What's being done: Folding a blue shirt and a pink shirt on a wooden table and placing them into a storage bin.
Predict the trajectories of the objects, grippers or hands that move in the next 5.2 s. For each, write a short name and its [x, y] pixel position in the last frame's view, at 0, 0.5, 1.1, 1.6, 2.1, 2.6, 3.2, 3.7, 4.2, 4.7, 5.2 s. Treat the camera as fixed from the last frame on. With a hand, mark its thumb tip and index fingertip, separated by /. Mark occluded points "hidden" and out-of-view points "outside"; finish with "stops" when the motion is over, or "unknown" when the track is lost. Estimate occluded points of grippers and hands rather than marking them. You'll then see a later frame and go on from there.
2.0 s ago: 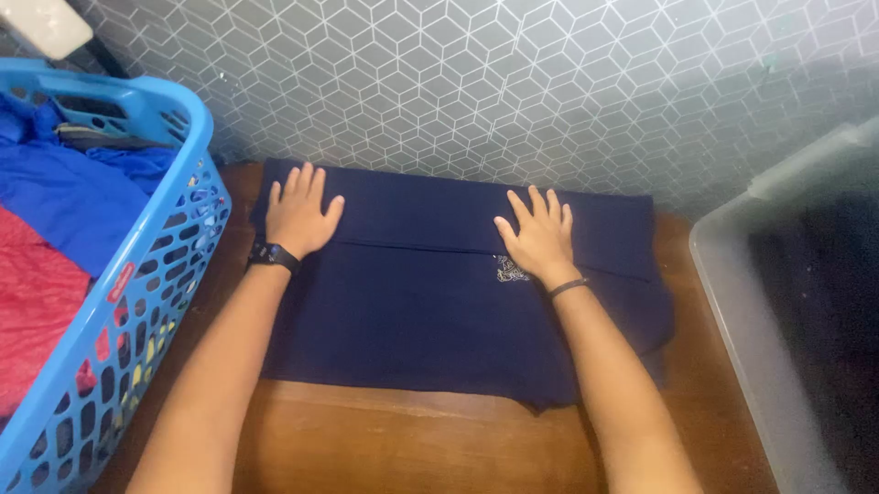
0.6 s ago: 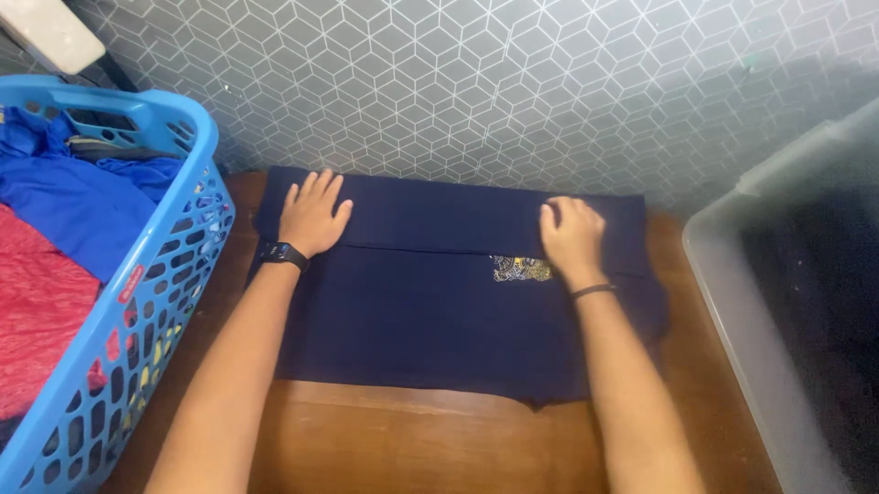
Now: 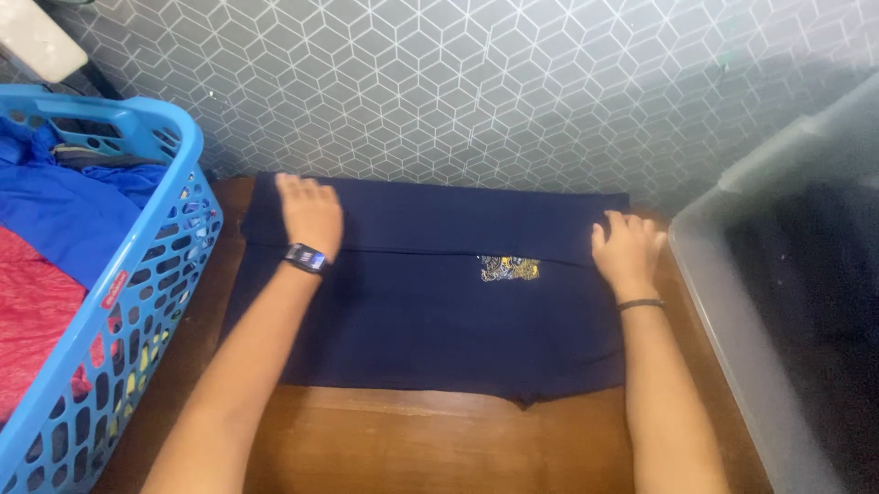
left hand: [338, 203]/[323, 183] [512, 245]/[513, 216] [520, 261]/[527, 240] [534, 226]/[529, 219] [535, 226]/[538, 208] [544, 222]/[543, 199] [493, 285]/[507, 246] [353, 396]/[365, 319] [355, 398]/[350, 330] [354, 397]/[344, 337] [329, 395]/[325, 351]
right hand: [598, 227]/[611, 213] [600, 216]/[609, 210] [613, 211]/[610, 206] [606, 216]/[611, 208] [607, 210]/[611, 200] [578, 203]/[588, 188] [593, 199]/[605, 195] [636, 323]/[673, 343] [603, 353]/[603, 318] [673, 324]/[667, 320] [644, 367]/[626, 374]

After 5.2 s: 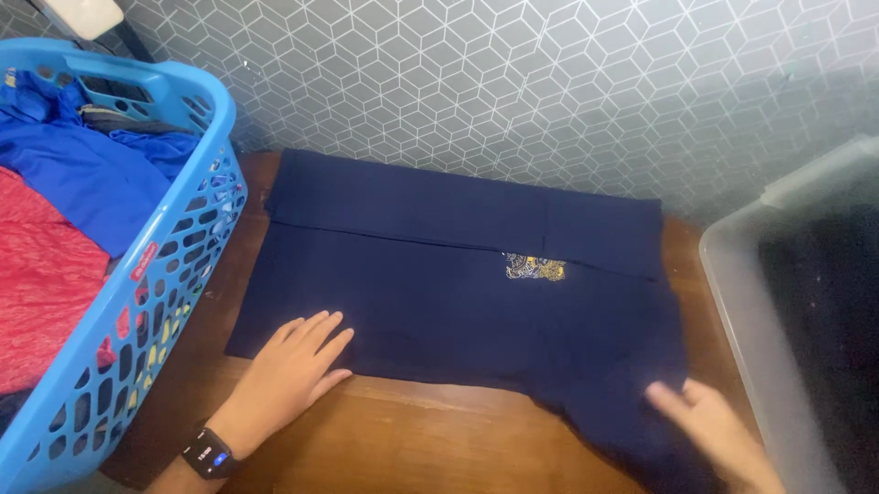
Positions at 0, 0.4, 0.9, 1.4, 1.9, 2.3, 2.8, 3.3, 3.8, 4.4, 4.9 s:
navy blue shirt: [460, 279] [459, 277] [471, 258] [466, 229] [456, 224] stops
left hand: [348, 372]/[347, 329] [286, 372]/[320, 343] [294, 268]/[300, 266] [319, 175]/[325, 174] [306, 168]/[314, 162] [456, 204]/[454, 202] [537, 258]/[542, 227] [541, 269]/[546, 223] stops
right hand: [663, 373]/[643, 379] [656, 413]/[661, 414] [709, 314]/[668, 317] [661, 207]/[634, 209] [639, 214]/[638, 215] [639, 211]/[624, 210] [648, 203]/[631, 202] [659, 209]/[651, 199] [626, 230]/[635, 213] [662, 202]/[624, 199] [551, 248]/[555, 242]

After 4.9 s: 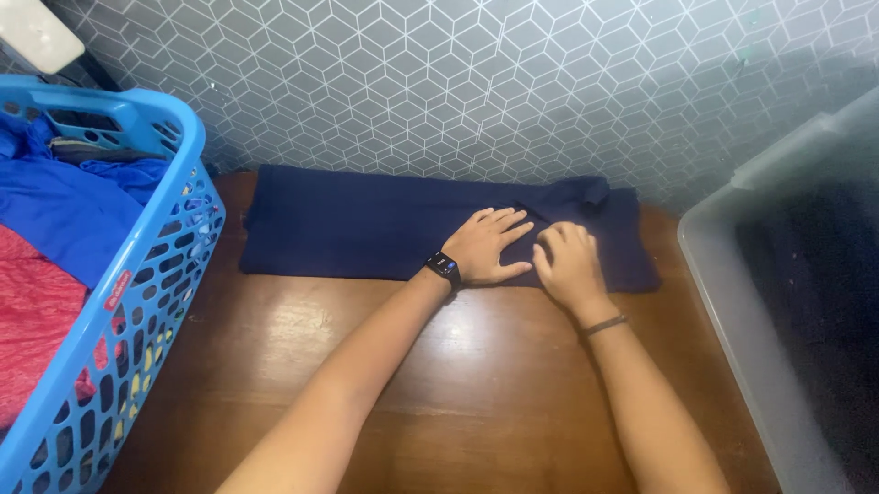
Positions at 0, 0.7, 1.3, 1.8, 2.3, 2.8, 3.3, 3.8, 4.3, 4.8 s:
left hand: [527, 268]/[528, 223] [528, 273]/[527, 222] [528, 279]/[521, 221] [427, 237]/[423, 199] [318, 216]/[305, 182] [509, 246]/[506, 222] [413, 233]/[408, 200] [318, 207]/[308, 182] [527, 229]/[520, 227] [547, 236]/[554, 224]
right hand: [535, 250]/[538, 244] [551, 235]/[560, 236] [530, 228]/[538, 207] [520, 231]/[539, 204] [581, 229]/[603, 207] [581, 225]/[618, 190] [576, 226]/[576, 200] [575, 229]/[567, 206] [571, 222]/[569, 208] [568, 213]/[572, 203]

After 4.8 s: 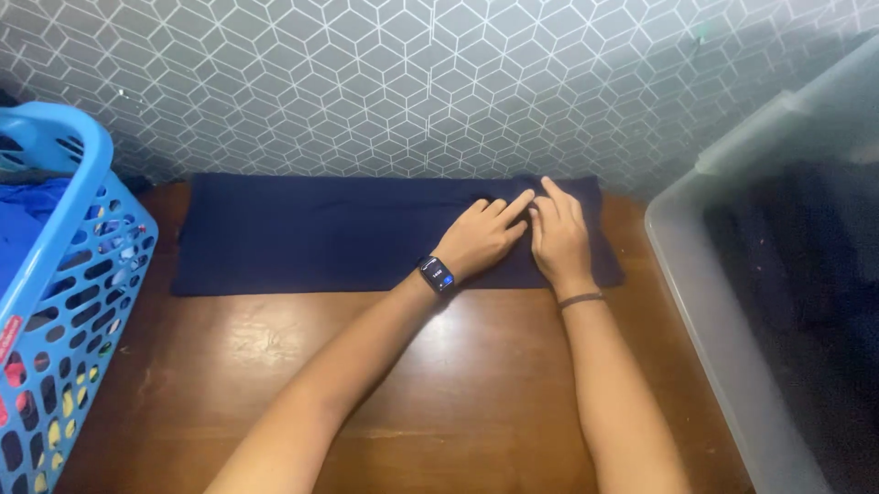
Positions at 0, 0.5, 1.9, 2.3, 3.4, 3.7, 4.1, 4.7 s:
left hand: [511, 235]/[518, 222] [508, 236]/[507, 224] [502, 253]/[502, 236] [512, 238]/[516, 212] [389, 224]/[373, 194] [217, 211]/[198, 204] [222, 209]/[191, 209] [214, 185]/[189, 171]
right hand: [532, 210]/[535, 199] [545, 222]/[548, 184] [588, 241]/[580, 224] [542, 211]/[550, 188] [526, 221]/[541, 190] [524, 221]/[540, 191] [527, 222]/[542, 191] [424, 219]/[424, 205]

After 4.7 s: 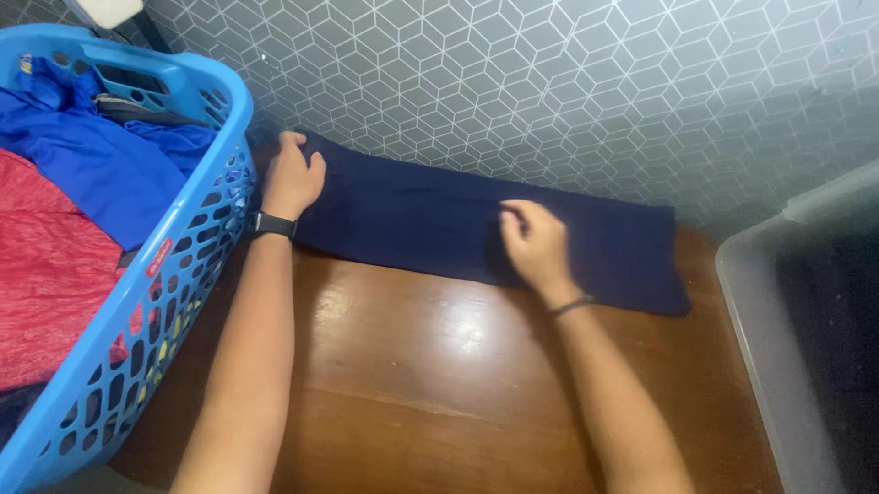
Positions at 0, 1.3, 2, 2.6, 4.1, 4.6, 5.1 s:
navy blue shirt: [478, 228] [578, 239] [576, 248] [493, 246] [504, 242] stops
left hand: [317, 155]/[297, 140] [418, 202]/[426, 167] [477, 241]/[474, 235] [414, 186]/[400, 173] [481, 248]/[469, 200] [481, 265]/[488, 219] [492, 283]/[502, 229]
right hand: [506, 215]/[506, 202] [660, 225]/[661, 212] [661, 227]/[676, 234] [574, 219]/[594, 224] [539, 219]/[571, 195] [492, 242]/[502, 211] [538, 226]/[576, 205]

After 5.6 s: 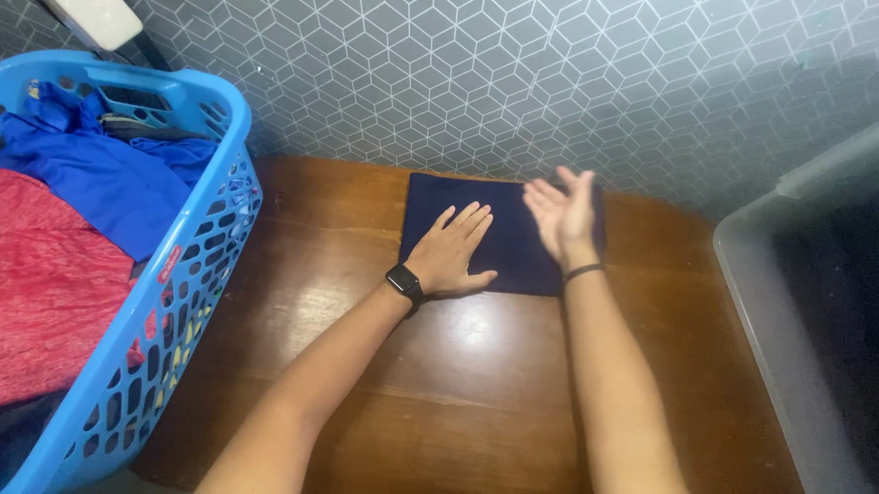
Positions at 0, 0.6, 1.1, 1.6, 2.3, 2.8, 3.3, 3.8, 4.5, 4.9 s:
navy blue shirt: [501, 236] [501, 236] [501, 236] [501, 236] [482, 247] [470, 247] [470, 247] [474, 242] [514, 241] [519, 242]
left hand: [493, 276]/[487, 215] [494, 277]/[489, 216] [495, 276]/[491, 216] [498, 285]/[494, 223] [427, 209]/[402, 177] [389, 225]/[370, 224] [384, 223]/[370, 223] [393, 201]/[392, 211] [554, 212]/[533, 210] [581, 240]/[558, 238]
right hand: [591, 175]/[559, 168] [504, 197]/[508, 179] [543, 221]/[557, 199] [531, 232]/[550, 203] [516, 240]/[546, 211] [506, 213]/[510, 204] [539, 190]/[491, 212] [553, 190]/[496, 208] [534, 194]/[501, 201] [546, 209]/[531, 220]

